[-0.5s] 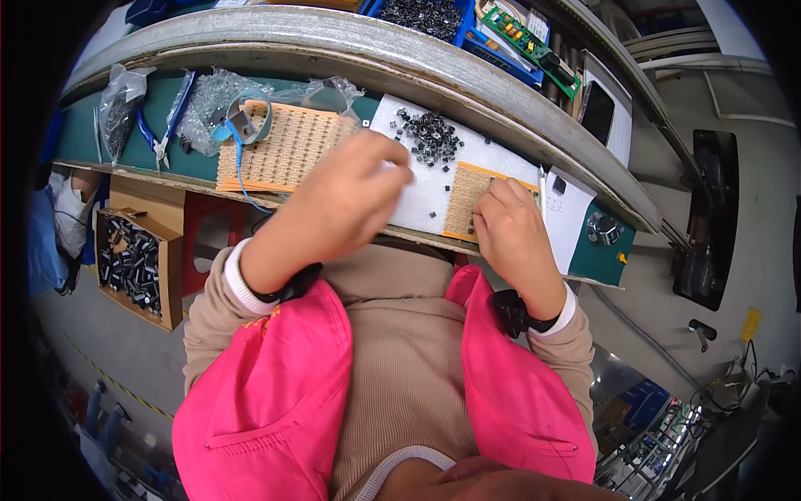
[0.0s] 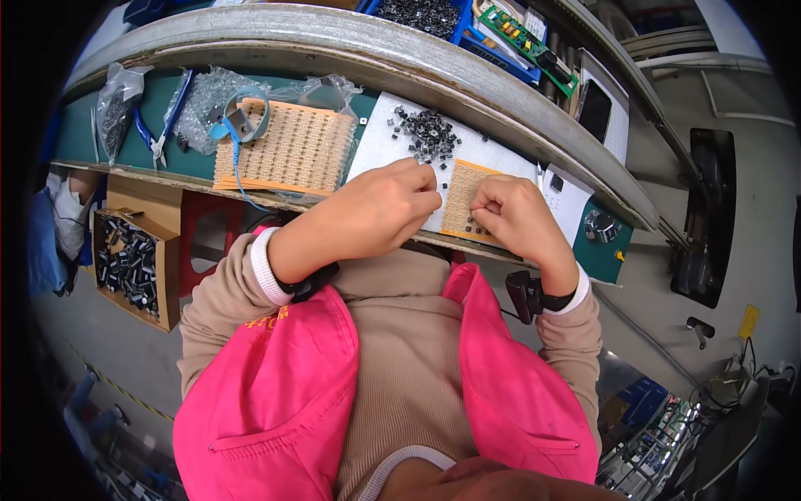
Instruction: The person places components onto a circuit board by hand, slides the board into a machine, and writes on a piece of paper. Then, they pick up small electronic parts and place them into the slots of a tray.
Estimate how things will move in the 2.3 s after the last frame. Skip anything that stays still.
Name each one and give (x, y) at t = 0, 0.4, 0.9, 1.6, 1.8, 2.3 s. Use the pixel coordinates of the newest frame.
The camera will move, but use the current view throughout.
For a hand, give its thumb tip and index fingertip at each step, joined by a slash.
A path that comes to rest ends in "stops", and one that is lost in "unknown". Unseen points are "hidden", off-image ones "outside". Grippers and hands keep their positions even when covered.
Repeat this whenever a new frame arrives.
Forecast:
small black tactile switch: hidden hidden hidden hidden (458, 204) (484, 204)
right hand: (480, 211)/(485, 206) (479, 213)/(486, 212) (479, 215)/(483, 208) (494, 216)/(484, 201) (456, 210)/(451, 198) (486, 203)/(487, 198)

